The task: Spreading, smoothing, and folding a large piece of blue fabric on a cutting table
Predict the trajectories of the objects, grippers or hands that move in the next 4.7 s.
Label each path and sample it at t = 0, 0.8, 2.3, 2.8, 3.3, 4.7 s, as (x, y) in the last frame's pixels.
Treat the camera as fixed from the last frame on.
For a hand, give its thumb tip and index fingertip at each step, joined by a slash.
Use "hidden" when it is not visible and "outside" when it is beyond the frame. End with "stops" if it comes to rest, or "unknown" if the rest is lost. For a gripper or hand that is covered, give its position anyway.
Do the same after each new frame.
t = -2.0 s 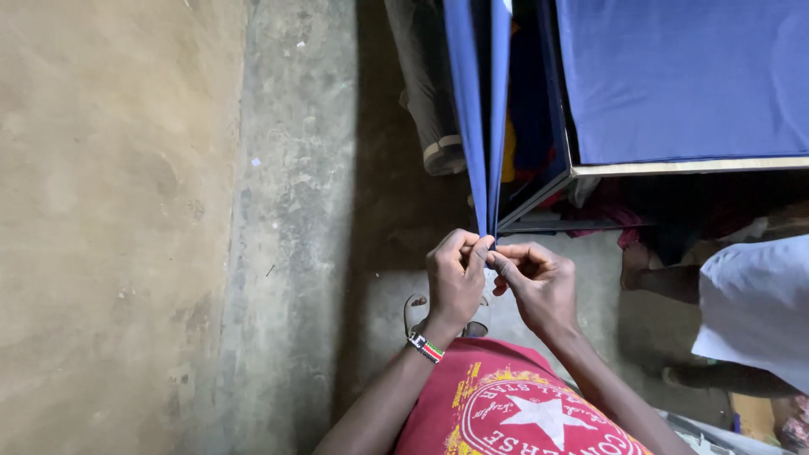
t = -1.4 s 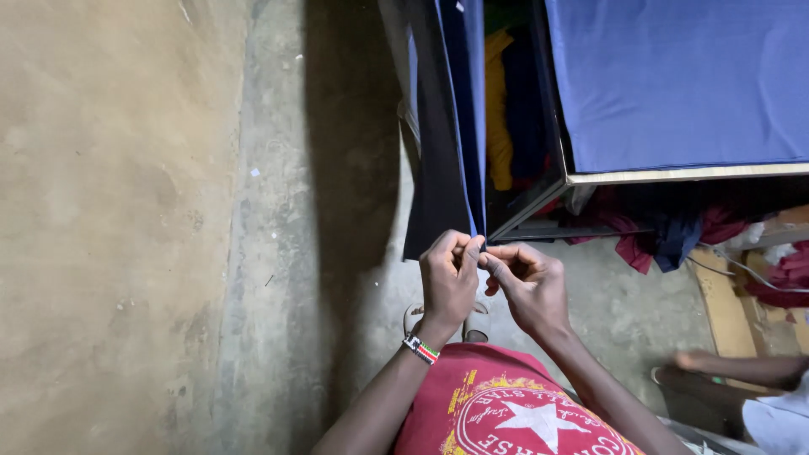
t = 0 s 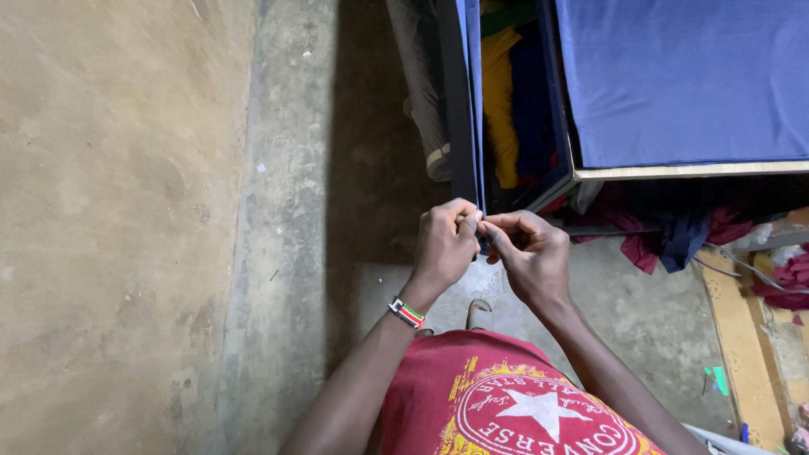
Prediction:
large blue fabric sheet: (465, 101) (453, 75) outside outside outside (729, 9)
left hand: (478, 212)/(482, 228) (466, 192)/(458, 217) unknown
right hand: (483, 225)/(484, 218) (519, 238)/(519, 227) (522, 91)/(516, 100) (801, 56)/(795, 74) outside outside

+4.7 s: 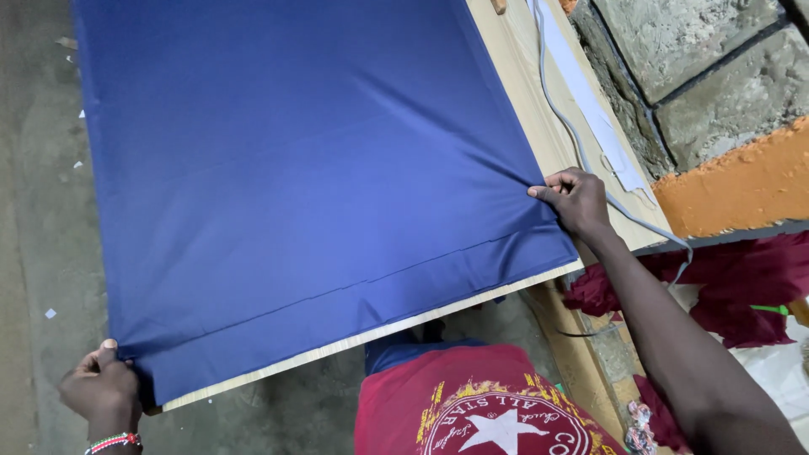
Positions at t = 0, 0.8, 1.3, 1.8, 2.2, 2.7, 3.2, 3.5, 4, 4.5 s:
large blue fabric sheet: (303, 152) (311, 180) (330, 197) (336, 210) (338, 215) stops
left hand: (106, 338)/(123, 357) (112, 362)/(121, 369) (126, 373)/(137, 382) (132, 377)/(143, 384) (133, 377)/(143, 394) stops
right hand: (530, 190)/(542, 191) (549, 213)/(558, 218) (556, 223)/(566, 227) (558, 224)/(570, 231) stops

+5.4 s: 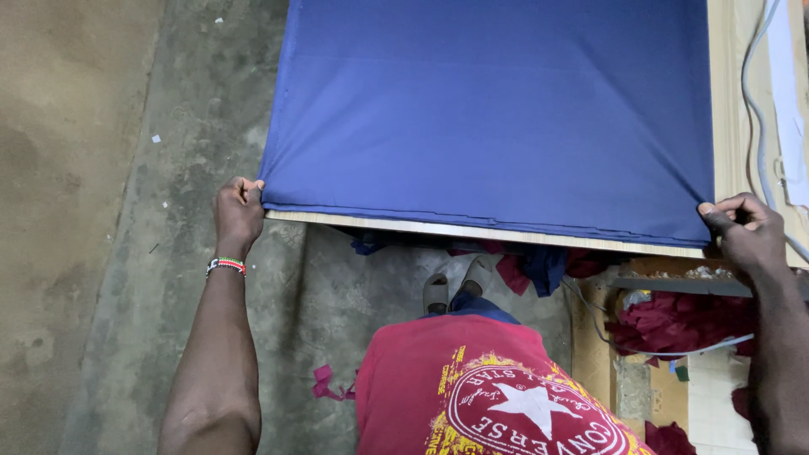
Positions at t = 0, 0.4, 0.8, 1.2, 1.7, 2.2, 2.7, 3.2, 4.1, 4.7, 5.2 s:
large blue fabric sheet: (493, 107) (493, 112) (493, 114) (488, 118) (489, 115) (487, 118) (485, 120) (478, 116) (449, 87) stops
left hand: (259, 182)/(254, 201) (258, 182)/(253, 200) (257, 182)/(255, 200) (257, 183)/(256, 200) (257, 183)/(254, 198) (258, 185)/(250, 202) (257, 187)/(251, 202) (253, 181)/(233, 166) (734, 178)/(671, 203) (746, 205)/(679, 200) (711, 194)/(685, 211)
right hand: (702, 203)/(712, 213) (702, 202)/(710, 214) (701, 204)/(710, 213) (702, 203)/(711, 215) (704, 206)/(713, 213) (702, 206)/(718, 217) (699, 207)/(710, 212) (694, 211)/(705, 219) (691, 221)/(696, 217) (697, 236)/(705, 225) (700, 228)/(707, 232)

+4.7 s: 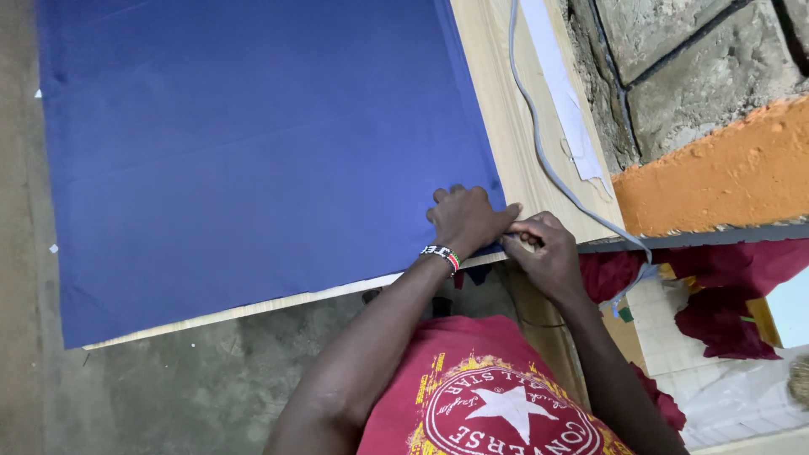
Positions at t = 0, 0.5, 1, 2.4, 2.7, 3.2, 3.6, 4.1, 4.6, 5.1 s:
large blue fabric sheet: (265, 152) (266, 151) (269, 154) (272, 129) stops
left hand: (521, 208)/(480, 210) (496, 201)/(485, 221) (497, 196)/(482, 219) (382, 182)/(369, 176) (241, 255)/(184, 241) (139, 288)/(87, 276) (101, 293)/(59, 288) (229, 150)/(182, 117) (313, 157)/(283, 111) (315, 158)/(285, 114)
right hand: (504, 240)/(508, 227) (500, 235)/(512, 234) (512, 236)/(513, 240) (404, 166)/(406, 127) (408, 169)/(408, 127) (414, 168)/(415, 127) (418, 171)/(411, 128) (422, 169)/(416, 126) (407, 168)/(402, 127) (381, 107)/(412, 69)

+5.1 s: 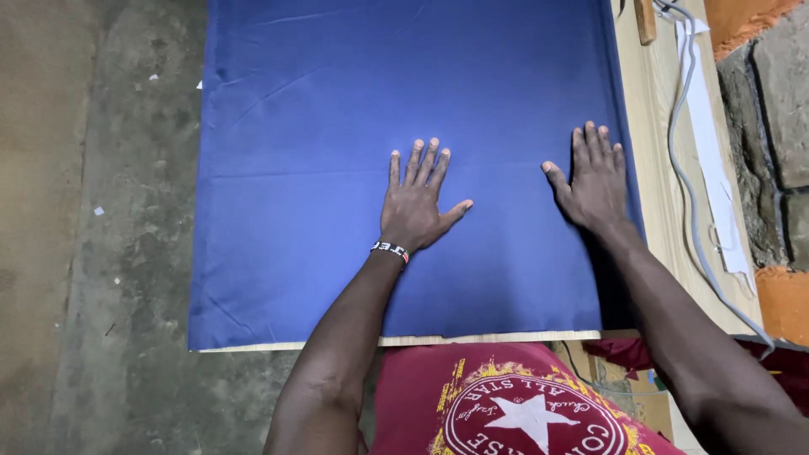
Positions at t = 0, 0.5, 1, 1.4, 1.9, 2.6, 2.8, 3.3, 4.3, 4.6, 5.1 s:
large blue fabric sheet: (411, 164) (411, 164) (411, 164) (411, 164) (411, 164) (411, 164) (411, 164) (411, 164) (415, 137) (410, 147) (409, 140)
left hand: (472, 204)/(446, 153) (471, 205)/(446, 154) (471, 202)/(445, 153) (471, 203)/(445, 152) (371, 204)/(326, 167) (273, 251)/(234, 224) (269, 251)/(232, 224) (304, 229)/(293, 206) (649, 224)/(635, 244) (648, 233)/(632, 243) (631, 230)/(623, 240)
right hand: (544, 165)/(578, 133) (557, 185)/(602, 155) (575, 229)/(627, 203) (545, 243)/(583, 215) (547, 243)/(585, 214) (546, 245)/(584, 213) (544, 243)/(583, 213) (547, 241)/(583, 215) (621, 263)/(634, 259) (617, 269)/(626, 257) (630, 257)/(632, 246)

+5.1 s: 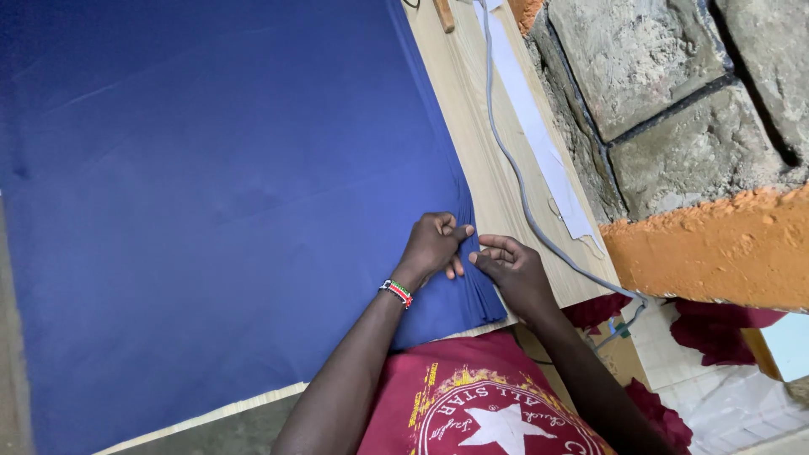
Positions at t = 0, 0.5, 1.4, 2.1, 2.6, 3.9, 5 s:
large blue fabric sheet: (234, 196) (239, 197) (275, 188) stops
left hand: (469, 230)/(462, 243) (467, 231)/(462, 242) (399, 309)/(412, 291) (34, 409)/(33, 383) (39, 401)/(29, 370) (64, 420)/(82, 408) outside
right hand: (472, 258)/(481, 243) (473, 258)/(479, 245) (439, 263)/(444, 247) (502, 269)/(506, 266) (350, 318)/(353, 304) (62, 374)/(35, 332) outside

